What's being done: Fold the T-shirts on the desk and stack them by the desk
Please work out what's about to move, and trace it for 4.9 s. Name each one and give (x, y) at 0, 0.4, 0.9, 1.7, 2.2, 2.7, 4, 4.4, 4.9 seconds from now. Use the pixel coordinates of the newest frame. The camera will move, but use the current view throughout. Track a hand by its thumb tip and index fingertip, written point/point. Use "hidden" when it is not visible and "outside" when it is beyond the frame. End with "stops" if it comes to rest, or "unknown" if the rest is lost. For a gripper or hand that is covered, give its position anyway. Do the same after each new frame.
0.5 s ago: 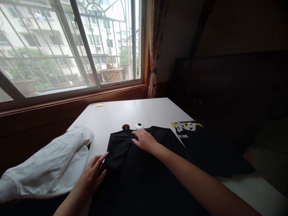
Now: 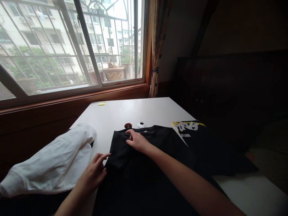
black Nike T-shirt: (146, 178) (146, 178) (146, 178) (145, 176) (145, 176) (146, 178) (145, 175) (141, 170) (139, 164)
left hand: (105, 167)/(112, 155) (105, 169)/(112, 164) (107, 174)/(116, 168) (114, 174)/(119, 159) (115, 181)/(125, 172) (123, 185)/(131, 166) (128, 152)/(129, 139) (123, 142)/(123, 132) (121, 135)/(120, 127)
right hand: (128, 142)/(126, 134) (134, 146)/(129, 137) (119, 146)/(117, 139) (118, 149)/(114, 145) (119, 142)/(116, 135) (121, 137)/(119, 128) (161, 144)/(161, 134) (152, 132)/(152, 125) (147, 127)/(148, 121)

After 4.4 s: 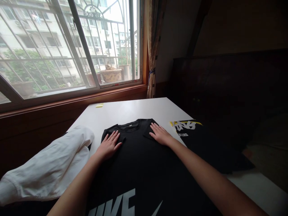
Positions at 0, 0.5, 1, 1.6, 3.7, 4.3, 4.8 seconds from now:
black Nike T-shirt: (140, 171) (138, 165) (139, 165) (139, 167) (157, 169) (155, 175) (157, 170)
left hand: (121, 144)/(121, 134) (119, 137)/(118, 128) unknown
right hand: (150, 133)/(150, 126) (145, 127)/(146, 121) (145, 126)/(145, 121) (149, 129)/(148, 129) (216, 167)/(217, 166) (223, 175)/(220, 169) (208, 131)/(206, 125)

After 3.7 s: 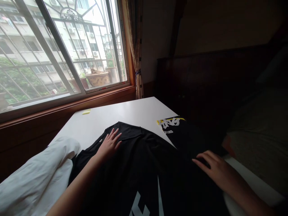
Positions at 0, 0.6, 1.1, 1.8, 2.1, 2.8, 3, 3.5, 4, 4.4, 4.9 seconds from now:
black Nike T-shirt: (144, 171) (141, 177) (144, 172) (144, 168) (142, 169) (145, 165) (145, 166) (147, 169) (144, 169) (143, 167) (144, 166)
left hand: (121, 143)/(122, 134) (120, 150)/(120, 139) (122, 145)/(119, 136) (121, 138)/(116, 131) (117, 142)/(112, 135) (105, 168)/(105, 155) (99, 184)/(100, 167) (95, 201)/(96, 180) (111, 145)/(107, 137) (110, 143)/(106, 135) unknown
right hand: (194, 160)/(196, 159) (198, 167)/(196, 162) (187, 126)/(185, 121) (177, 127)/(179, 122) (173, 126)/(173, 121) unknown

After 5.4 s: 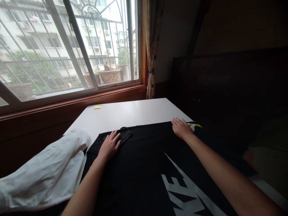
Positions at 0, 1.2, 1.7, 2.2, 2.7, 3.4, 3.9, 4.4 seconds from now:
left hand: (120, 141)/(120, 134) (114, 140)/(110, 133) unknown
right hand: (172, 126)/(170, 121) (135, 134)/(134, 127) (150, 130)/(150, 124) (155, 129)/(155, 123) (160, 128)/(159, 124) (161, 128)/(159, 124) (161, 128)/(160, 124) (162, 127)/(162, 124)

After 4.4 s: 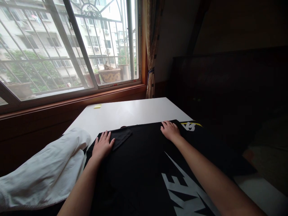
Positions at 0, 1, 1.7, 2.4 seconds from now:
right hand: (162, 126)/(162, 123) (177, 127)/(176, 123) (181, 139)/(178, 132) (197, 140)/(192, 134)

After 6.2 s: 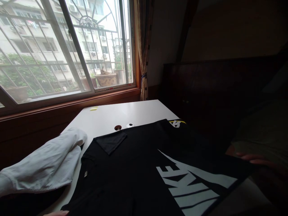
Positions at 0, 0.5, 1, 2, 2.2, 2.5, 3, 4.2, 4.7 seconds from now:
black Nike T-shirt: hidden hidden (137, 152) (134, 156) (134, 155) (132, 153) (128, 154) (133, 156) (134, 154)

